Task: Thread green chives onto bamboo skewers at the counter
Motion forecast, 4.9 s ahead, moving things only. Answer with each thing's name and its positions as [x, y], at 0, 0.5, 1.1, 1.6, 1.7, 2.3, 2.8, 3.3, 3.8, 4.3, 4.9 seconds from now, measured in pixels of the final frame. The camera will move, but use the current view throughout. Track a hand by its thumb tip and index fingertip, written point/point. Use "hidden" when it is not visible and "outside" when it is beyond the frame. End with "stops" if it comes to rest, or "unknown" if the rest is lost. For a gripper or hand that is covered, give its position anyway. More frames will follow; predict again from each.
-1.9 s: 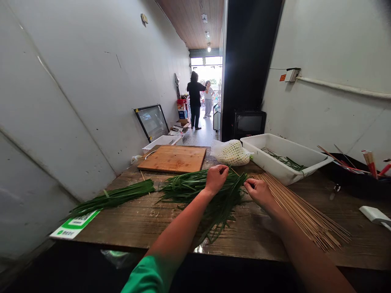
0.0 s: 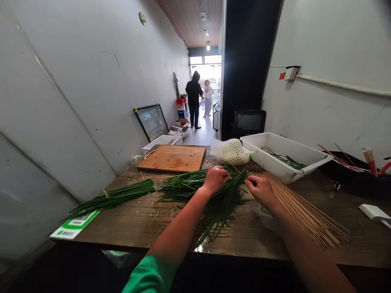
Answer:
left hand: [230, 176]/[229, 178] [228, 186]/[229, 189] [229, 173]/[230, 174] [228, 169]/[229, 169] [228, 168]/[229, 169] [227, 168]/[228, 169] [228, 169]/[229, 169] [233, 173]/[235, 174] [230, 186]/[232, 187] [229, 174]/[230, 172] [227, 169]/[229, 169]

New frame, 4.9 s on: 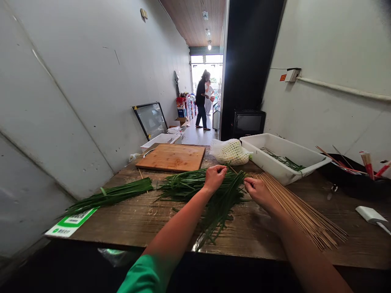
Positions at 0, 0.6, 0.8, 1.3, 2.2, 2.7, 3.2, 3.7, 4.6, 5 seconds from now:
left hand: [227, 169]/[228, 169] [226, 169]/[229, 167] [227, 170]/[230, 168] [232, 172]/[233, 174] [229, 183]/[229, 189] [229, 184]/[231, 187] [230, 176]/[231, 177] [228, 172]/[229, 172] [229, 169]/[228, 170] [228, 167]/[228, 166]

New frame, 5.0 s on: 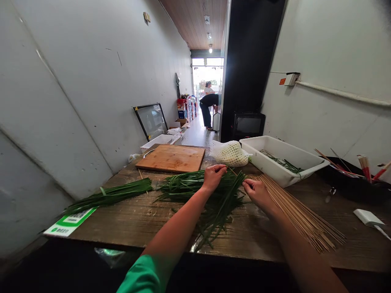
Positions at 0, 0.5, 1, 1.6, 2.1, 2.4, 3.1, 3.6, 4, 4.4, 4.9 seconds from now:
bamboo skewer threaded with green chives: [234, 186] [234, 187] [233, 186] [234, 186] [234, 186] [234, 186] [236, 182] [260, 172] [256, 173] [263, 181] [239, 179]
left hand: [227, 168]/[228, 168] [227, 172]/[228, 168] [226, 171]/[227, 169] [227, 171]/[229, 169] [227, 171]/[229, 169] [231, 175]/[234, 173] [229, 176]/[232, 178] unknown
right hand: [242, 183]/[244, 191] [242, 183]/[243, 191] [242, 183]/[244, 192] [242, 183]/[244, 192] [242, 184]/[244, 192] [242, 183]/[244, 192] [246, 178]/[245, 186] [275, 167]/[273, 173] [270, 167]/[271, 174] [264, 170]/[262, 174] [249, 175]/[252, 182]

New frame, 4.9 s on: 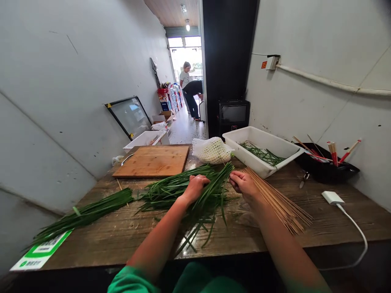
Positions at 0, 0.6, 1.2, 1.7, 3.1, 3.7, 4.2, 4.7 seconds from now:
bamboo skewer threaded with green chives: [220, 179] [238, 202] [234, 207] [250, 203] [219, 211] stops
left hand: [208, 184]/[209, 188] [213, 185]/[215, 186] [214, 190]/[214, 188] [214, 188]/[214, 190] [213, 184]/[215, 185] [214, 186]/[217, 186] [211, 182]/[210, 182] [213, 185]/[213, 185]
right hand: [228, 174]/[233, 180] [251, 199]/[251, 208] [245, 204]/[248, 211] [266, 206]/[268, 217] [230, 202]/[228, 205] stops

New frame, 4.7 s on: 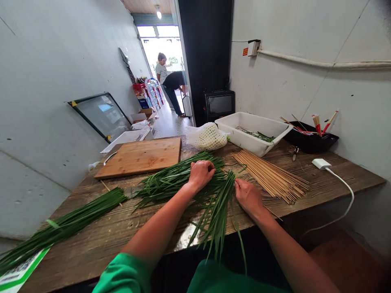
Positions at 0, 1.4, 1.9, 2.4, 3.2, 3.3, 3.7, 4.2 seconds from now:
left hand: [213, 169]/[214, 170] [219, 172]/[222, 171] [211, 172]/[211, 173] [212, 172]/[212, 173] [212, 173]/[212, 171] [211, 174]/[210, 172] [207, 171]/[208, 173] [209, 170]/[210, 171]

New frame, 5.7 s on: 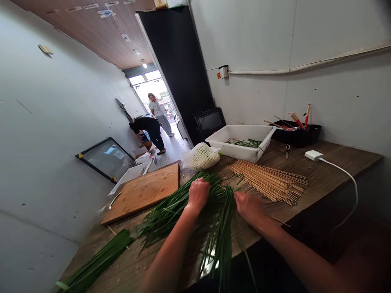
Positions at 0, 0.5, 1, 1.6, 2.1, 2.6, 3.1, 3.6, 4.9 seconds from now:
left hand: [210, 188]/[209, 190] [211, 183]/[213, 184] [213, 184]/[215, 187] [214, 185]/[216, 188] [214, 185]/[217, 187] [218, 188]/[220, 187] [213, 188]/[212, 189] [210, 190]/[210, 191] [212, 183]/[215, 186]

